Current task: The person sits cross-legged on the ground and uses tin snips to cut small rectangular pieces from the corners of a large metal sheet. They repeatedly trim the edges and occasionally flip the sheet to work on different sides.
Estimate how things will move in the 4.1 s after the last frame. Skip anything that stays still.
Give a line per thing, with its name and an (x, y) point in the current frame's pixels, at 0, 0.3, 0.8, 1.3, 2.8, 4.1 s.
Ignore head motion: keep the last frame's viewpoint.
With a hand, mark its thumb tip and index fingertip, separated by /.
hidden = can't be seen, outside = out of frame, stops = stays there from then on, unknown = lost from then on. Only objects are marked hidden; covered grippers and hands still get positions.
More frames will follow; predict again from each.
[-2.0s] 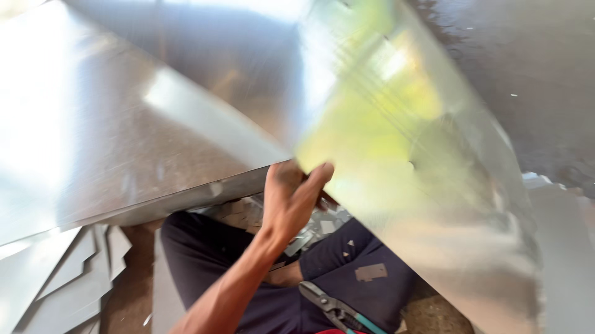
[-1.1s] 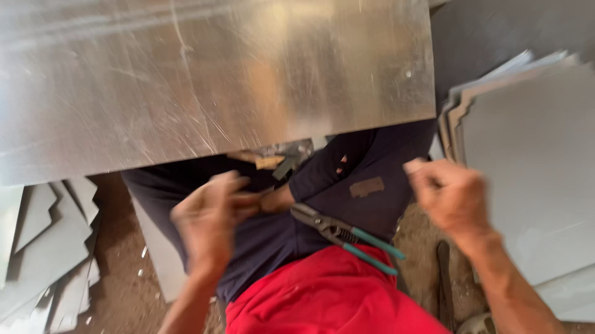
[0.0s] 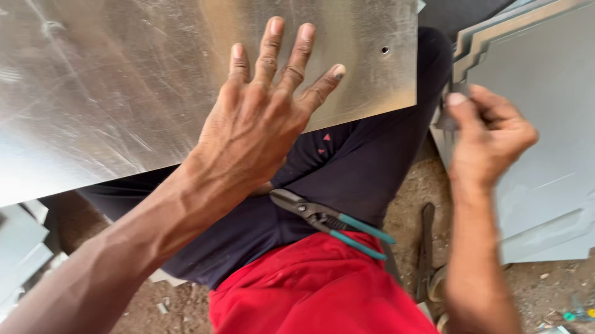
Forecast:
large shiny metal sheet: (172, 79) (174, 75) (175, 93) (174, 103) (112, 200) (210, 117)
tin snips with teal handles: (321, 216) (321, 216) (321, 216) (321, 216) (261, 183) (347, 164)
small dark metal template: (451, 109) (417, 105) (387, 119) (402, 131) (407, 114) (407, 114)
left hand: (273, 117)/(330, 69) (278, 115)/(330, 68) (289, 115)/(336, 64) (322, 151)/(350, 101) (151, 240)/(177, 229) (294, 118)/(298, 105)
right hand: (429, 103)/(433, 93) (423, 130)/(423, 111) (351, 111)/(341, 110) (395, 154)/(402, 138) (286, 214)/(277, 199) (337, 215)/(321, 197)

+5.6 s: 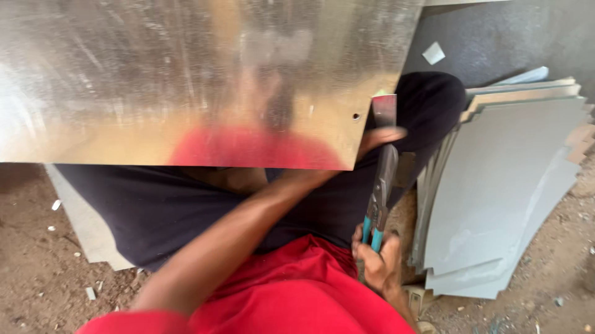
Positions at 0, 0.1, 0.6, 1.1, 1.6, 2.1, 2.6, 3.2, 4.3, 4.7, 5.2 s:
large shiny metal sheet: (195, 79) (189, 76) (232, 63) (285, 35) (280, 46) (212, 99) (202, 104) (202, 106) (228, 87) (218, 92) (224, 93)
tin snips with teal handles: (379, 199) (374, 195) (418, 201) (390, 149) (394, 147) (378, 189) (334, 161) (326, 157) (358, 182) (359, 191) (378, 183)
left hand: (315, 147)/(310, 141) (319, 145)/(316, 138) (325, 139)/(329, 130) (411, 107)/(403, 100) (415, 106)/(407, 100) (254, 166)/(249, 153) (237, 170)/(223, 147) (232, 183)/(225, 172) (348, 136)/(349, 125) (322, 134)/(330, 135) (326, 133)/(335, 132)
right hand: (363, 241)/(357, 236) (356, 243)/(350, 236) (384, 238)/(374, 220) (362, 196)/(353, 186) (361, 194)/(351, 191) (411, 235)/(380, 207) (367, 192)/(343, 173) (361, 183)/(358, 175) (341, 232)/(329, 224) (363, 248)/(350, 224) (395, 232)/(385, 221)

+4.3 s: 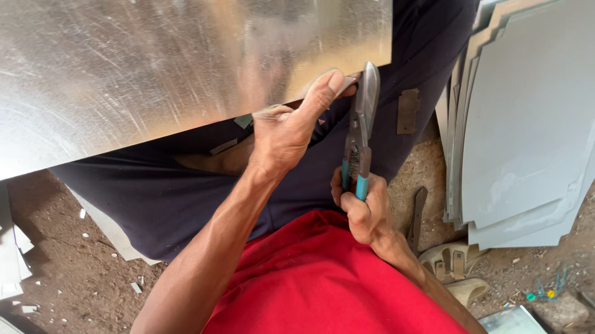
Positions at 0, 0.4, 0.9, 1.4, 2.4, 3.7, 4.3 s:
large shiny metal sheet: (172, 65) (161, 74) (167, 73) (164, 63) (163, 57) (160, 38) (139, 47)
tin snips with teal handles: (360, 139) (364, 149) (387, 135) (345, 131) (385, 123) (400, 147) (441, 133)
left hand: (328, 89)/(331, 75) (295, 95)/(310, 93) (297, 92)/(313, 88) (322, 80)/(324, 65) (305, 78)/(310, 68) (366, 53)/(363, 48) (129, 105)/(156, 109)
right hand: (348, 198)/(335, 191) (376, 212)/(361, 187) (412, 187)/(401, 176) (327, 212)/(316, 191) (396, 181)/(384, 165) (394, 195)/(389, 193) (416, 183)/(401, 175)

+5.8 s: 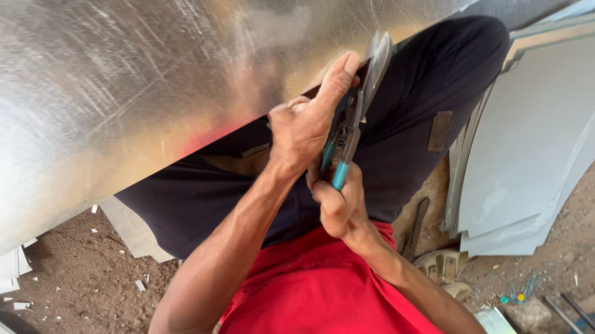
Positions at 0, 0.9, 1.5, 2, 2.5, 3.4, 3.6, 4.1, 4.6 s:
large shiny metal sheet: (163, 83) (142, 91) outside outside (1, 167) (40, 127) (23, 134) (52, 122) (42, 134)
tin snips with teal handles: (355, 119) (376, 139) (263, 178) (189, 167) (214, 144) (258, 137) (287, 107) (345, 196) (345, 196)
left hand: (341, 81)/(341, 61) (222, 165)/(202, 119) (60, 176)/(43, 165) (19, 202)/(49, 174) (23, 190)/(57, 172) (187, 101)/(202, 82) (156, 68)/(185, 48) (229, 87)/(228, 81) (116, 190)/(32, 202)
right hand: (322, 186)/(317, 177) (362, 189)/(358, 182) (283, 211)/(274, 204) (227, 201)/(214, 188) (251, 172)/(253, 165) (260, 176)/(262, 173) (315, 146)/(321, 138) (358, 180)/(367, 165) (362, 126)/(359, 110)

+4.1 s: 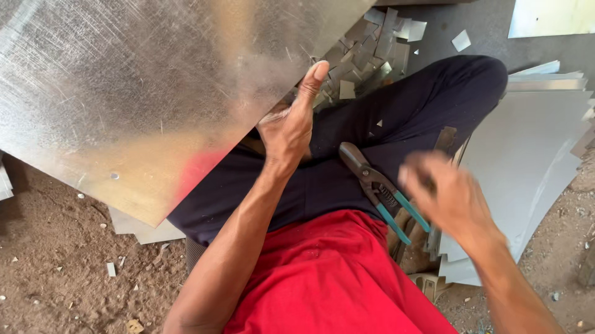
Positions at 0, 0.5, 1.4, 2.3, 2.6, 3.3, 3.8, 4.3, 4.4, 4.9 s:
large shiny metal sheet: (158, 83) (196, 86) (304, 64) (287, 53) (288, 52) (346, 48) (384, 58) (382, 66) (381, 70) (292, 69)
tin snips with teal handles: (377, 187) (377, 187) (377, 187) (377, 187) (377, 187) (385, 207) (429, 200) (428, 189) (425, 188) (365, 193)
small dark metal template: (445, 141) (445, 141) (420, 93) (433, 76) (407, 109) (403, 155) stops
left hand: (324, 81)/(316, 77) (234, 151)/(168, 147) (369, 130)/(363, 142) (374, 126)/(370, 133) (367, 127)/(363, 122) (432, 125)/(425, 123) (464, 135)/(455, 130) (459, 139)/(453, 130) (471, 135)/(465, 127) (196, 95)/(196, 102)
right hand: (405, 186)/(413, 175) (422, 137)/(425, 121) (455, 113)/(465, 107) (472, 109)/(465, 92) (418, 140)/(415, 133) (410, 249)/(413, 238) (437, 252)/(411, 226) (431, 232)/(414, 225) (423, 235)/(407, 225) (380, 241)/(362, 223)

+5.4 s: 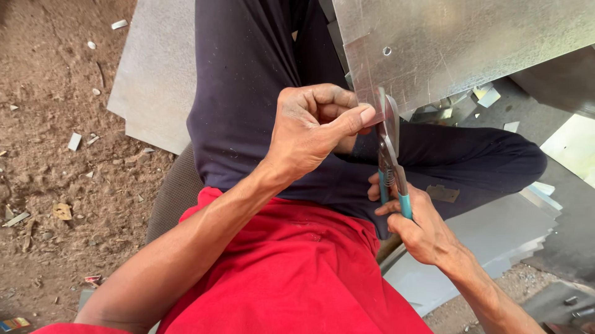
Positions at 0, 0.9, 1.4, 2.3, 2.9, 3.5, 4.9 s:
large shiny metal sheet: (456, 42) (462, 37) (510, 57) (510, 57) (440, 6) (518, 60) (531, 85)
tin snips with teal handles: (390, 162) (390, 150) (414, 156) (434, 179) (428, 114) (472, 211) (489, 208)
left hand: (363, 111)/(364, 110) (374, 129)/(365, 133) (398, 152)/(389, 142) (365, 89)/(364, 99) (335, 77)/(340, 37) (508, 146)/(502, 138) (521, 174)/(514, 168)
right hand: (396, 222)/(374, 183) (395, 202)/(386, 189) (421, 209)/(418, 205) (436, 221)/(421, 200) (457, 158)/(441, 141) (451, 255)/(429, 218) (453, 226)/(449, 215)

